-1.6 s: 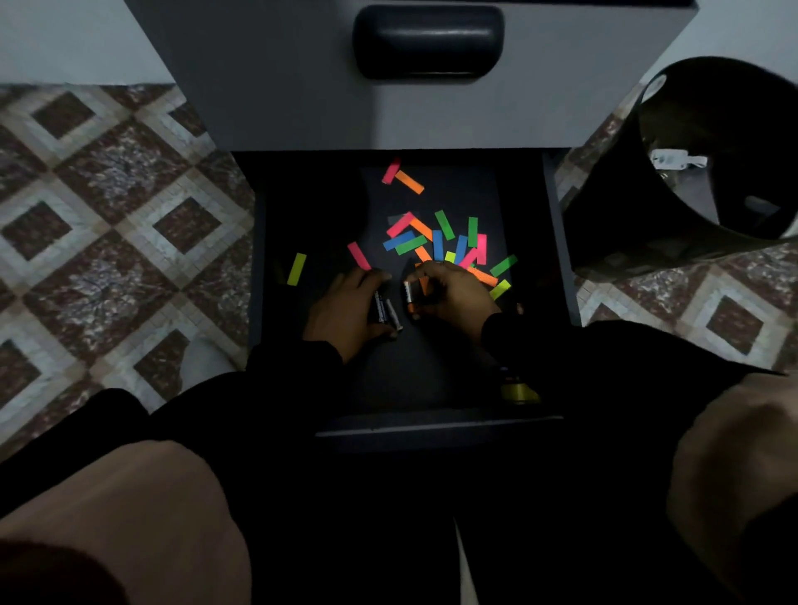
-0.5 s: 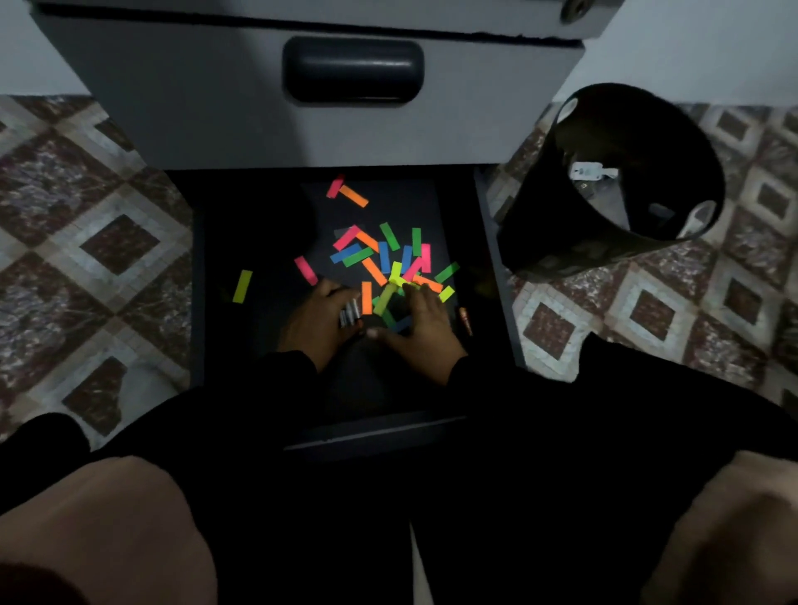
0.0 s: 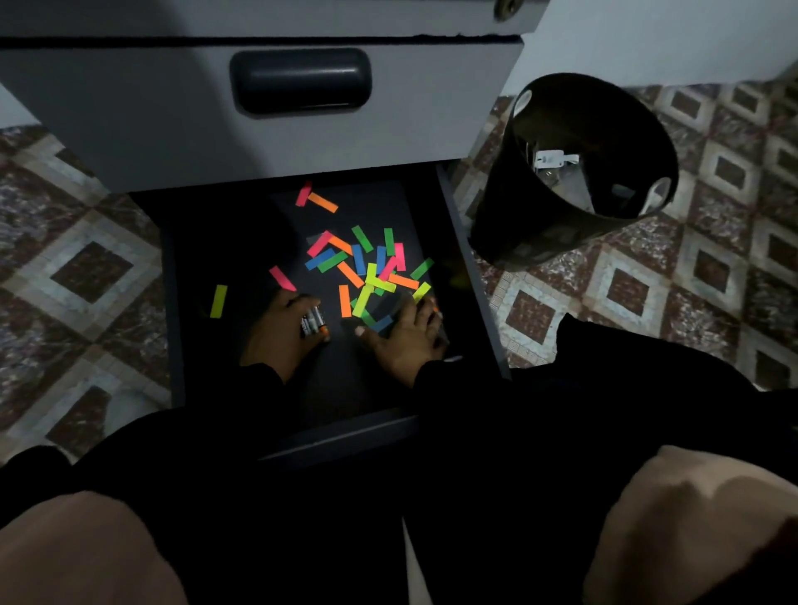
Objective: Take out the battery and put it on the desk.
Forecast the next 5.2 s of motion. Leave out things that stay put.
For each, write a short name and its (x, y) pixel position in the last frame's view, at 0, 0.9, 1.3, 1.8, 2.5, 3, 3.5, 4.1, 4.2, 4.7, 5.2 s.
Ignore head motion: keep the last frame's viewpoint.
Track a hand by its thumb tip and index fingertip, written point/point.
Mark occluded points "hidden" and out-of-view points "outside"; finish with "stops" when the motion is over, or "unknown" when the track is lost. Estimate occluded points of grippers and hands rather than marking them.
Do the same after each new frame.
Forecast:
bunch of black and silver batteries: (311, 322) (316, 327) (323, 326) (324, 329) (327, 329) (322, 326) (323, 322) (316, 319) (316, 317) (315, 318) (302, 281)
bunch of blue and dark batteries: hidden hidden (448, 363) hidden hidden (404, 314) (354, 307) (349, 303) (348, 308) (345, 311) (354, 269)
orange battery: (405, 313) (344, 317) (342, 322) (339, 329) (339, 328) (334, 324) (334, 317) (334, 312) (335, 311) (333, 312) (340, 265)
left hand: (325, 337)/(315, 298) (328, 336)/(321, 300) (335, 330)/(335, 315) (326, 338)/(338, 299) (327, 339)/(340, 299) (327, 335)/(335, 295) (333, 335)/(334, 287) (327, 337)/(322, 296) (326, 335)/(320, 289) (327, 333)/(319, 296) (323, 305)/(313, 252)
right hand: (357, 323)/(412, 288) (350, 324)/(355, 308) (332, 339)/(355, 309) (382, 329)/(444, 334) (389, 329)/(446, 327) (403, 329)/(416, 287) (367, 322)/(356, 282) (352, 319)/(343, 279) (350, 321)/(338, 279) (339, 323)/(326, 281) (351, 290)/(329, 232)

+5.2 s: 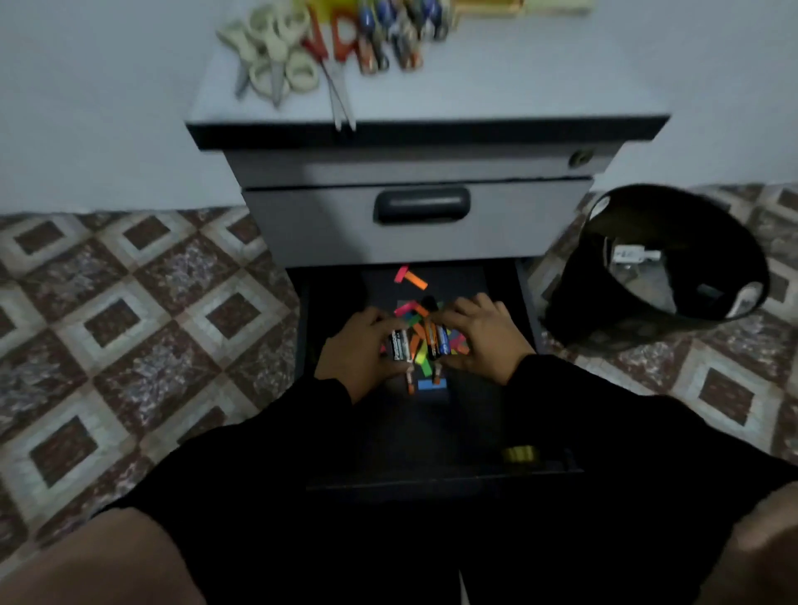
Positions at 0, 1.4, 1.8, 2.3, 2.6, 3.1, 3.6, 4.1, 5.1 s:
bunch of black and silver batteries: (399, 344) (345, 117) (363, 85) (403, 41) (401, 49) stops
bunch of blue and dark batteries: (440, 339) (408, 41) (419, 40) (434, 56) (441, 58) stops
left hand: (411, 365)/(408, 322) (363, 143)/(350, 76) (385, 99)/(371, 39) (435, 54)/(413, 4) (437, 66)/outside (436, 68)/outside (456, 233)/(422, 170) (428, 402)/(411, 343) (411, 386)/(405, 350)
right hand: (435, 355)/(422, 307) (397, 77)/(387, 6) (407, 75)/outside (440, 79)/outside (450, 73)/outside (451, 68)/outside (491, 214)/(487, 125) (479, 382)/(467, 334) (433, 379)/(435, 344)

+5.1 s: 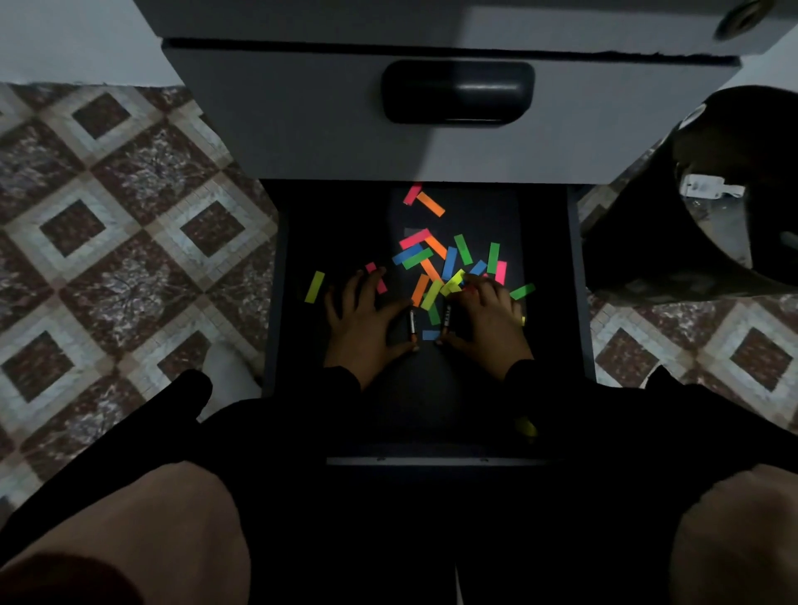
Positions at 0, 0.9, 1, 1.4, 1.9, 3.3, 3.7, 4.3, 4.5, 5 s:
slim white and orange battery: (413, 326) (418, 304) (417, 280) (420, 58) outside hidden outside hidden hidden hidden
slim black battery: (445, 322) (468, 295) (480, 272) outside outside hidden hidden hidden hidden hidden
left hand: (415, 339)/(411, 294) (426, 321)/(425, 266) (427, 303)/(424, 236) (445, 102)/outside outside outside outside (463, 316)/(437, 174) (423, 383)/(386, 276) (363, 363)/(317, 271)
right hand: (442, 332)/(447, 289) (460, 317)/(461, 259) (470, 307)/(468, 239) (544, 76)/outside outside outside outside (572, 242)/(591, 93) (517, 376)/(507, 285) (512, 415)/(487, 363)

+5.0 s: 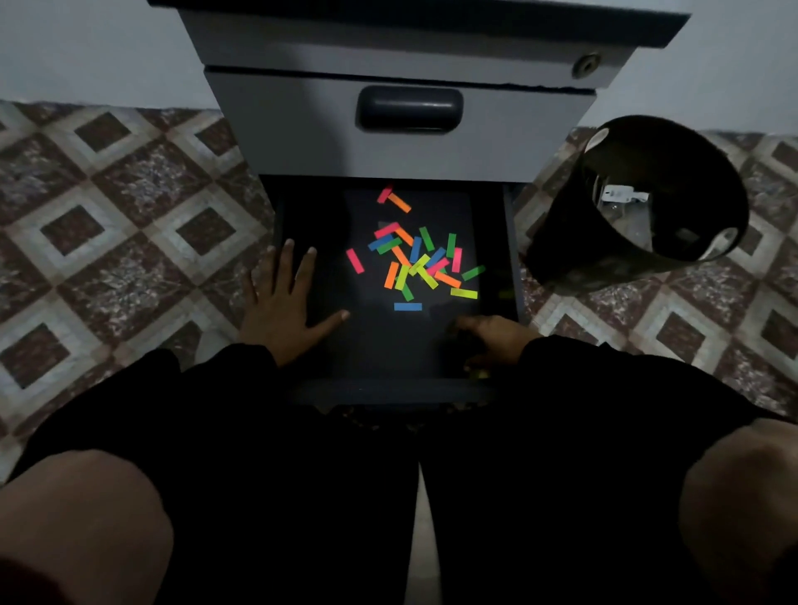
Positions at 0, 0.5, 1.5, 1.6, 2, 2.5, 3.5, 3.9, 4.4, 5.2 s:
small yellow tape roll: (479, 369) (479, 370) (432, 323) (432, 323) (418, 302) (389, 89) outside outside outside outside
left hand: (345, 312)/(308, 246) (346, 310)/(306, 247) (346, 307)/(305, 253) (346, 307)/(305, 255) (338, 298)/(302, 240) (296, 98)/(250, 29) outside outside outside (388, 293)/(339, 240)
right hand: (466, 363)/(447, 326) (472, 364)/(445, 318) (437, 338)/(432, 293) (433, 336)/(429, 294) (410, 318)/(416, 271) (385, 140)/(376, 43) outside outside outside (423, 309)/(456, 241)

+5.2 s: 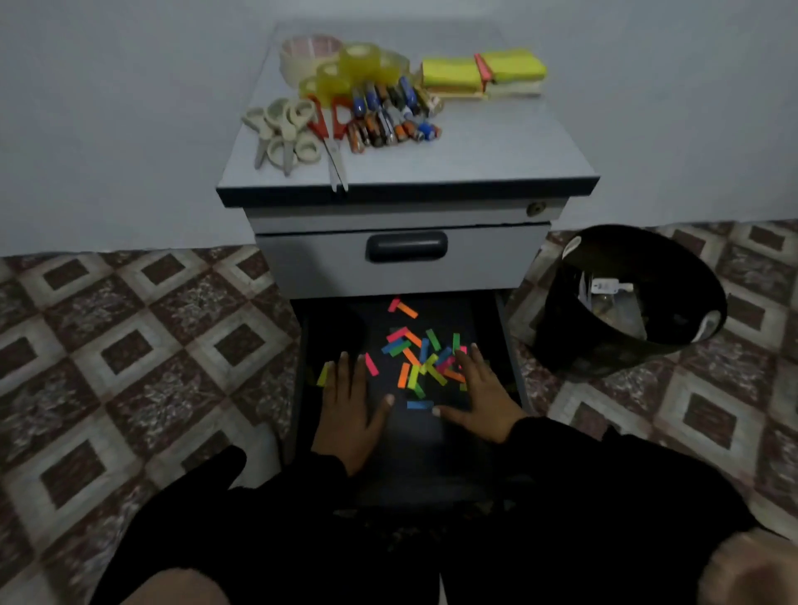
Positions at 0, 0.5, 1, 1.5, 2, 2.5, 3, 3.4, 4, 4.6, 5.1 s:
bunch of neon sticky flags: (400, 342) (400, 342) (394, 343) (385, 369) (401, 373) (398, 377) (403, 387) (406, 390) (394, 379) (410, 305) (447, 164)
bunch of neon sticky flags: (449, 361) (446, 361) (422, 368) (427, 374) (432, 379) (419, 380) (417, 386) (418, 387) (425, 381) (454, 311) (496, 157)
left hand: (398, 394)/(355, 349) (370, 384)/(341, 360) (372, 368)/(362, 342) (371, 382)/(366, 357) (391, 413)/(381, 368) (400, 413)/(386, 356) (399, 397)/(398, 367) (399, 394)/(395, 375) (393, 392)/(394, 383) (413, 328)/(412, 313) (454, 182)/(450, 162)
right hand: (432, 407)/(457, 342) (429, 382)/(461, 342) (407, 339)/(408, 309) (391, 364)/(386, 334) (442, 396)/(448, 366) (415, 411)/(414, 350) (414, 403)/(412, 355) (418, 389)/(412, 362) (429, 389)/(422, 371) (455, 316)/(453, 296) (498, 165)/(500, 136)

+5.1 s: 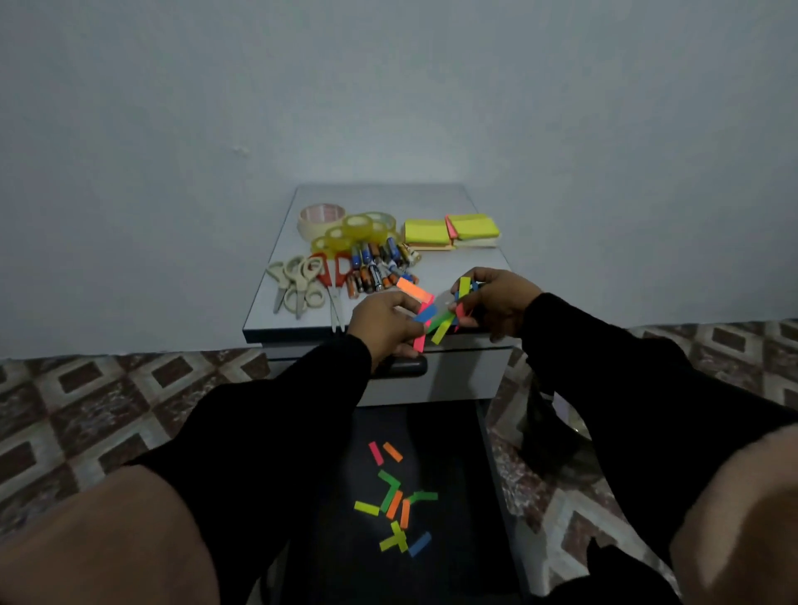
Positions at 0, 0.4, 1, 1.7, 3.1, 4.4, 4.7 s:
bunch of neon sticky flags: (421, 308) (422, 277) (429, 274) (446, 283) (446, 282) hidden hidden
bunch of neon sticky flags: (456, 307) (453, 275) (458, 286) (470, 291) (470, 291) hidden hidden
small bunch of neon sticky flags: (397, 505) (397, 505) (397, 505) (397, 505) (397, 505) (381, 492) (387, 493)
left hand: (424, 329)/(420, 317) (425, 291)/(421, 278) (429, 287)/(428, 273) (442, 282)/(439, 262) (370, 536)/(361, 487) (357, 496)/(356, 464) (381, 534)/(369, 462)
right hand: (458, 313)/(457, 296) (453, 279)/(449, 264) (470, 284)/(447, 248) (483, 293)/(474, 248) (415, 561)/(435, 489) (380, 490)/(370, 459) (410, 519)/(407, 454)

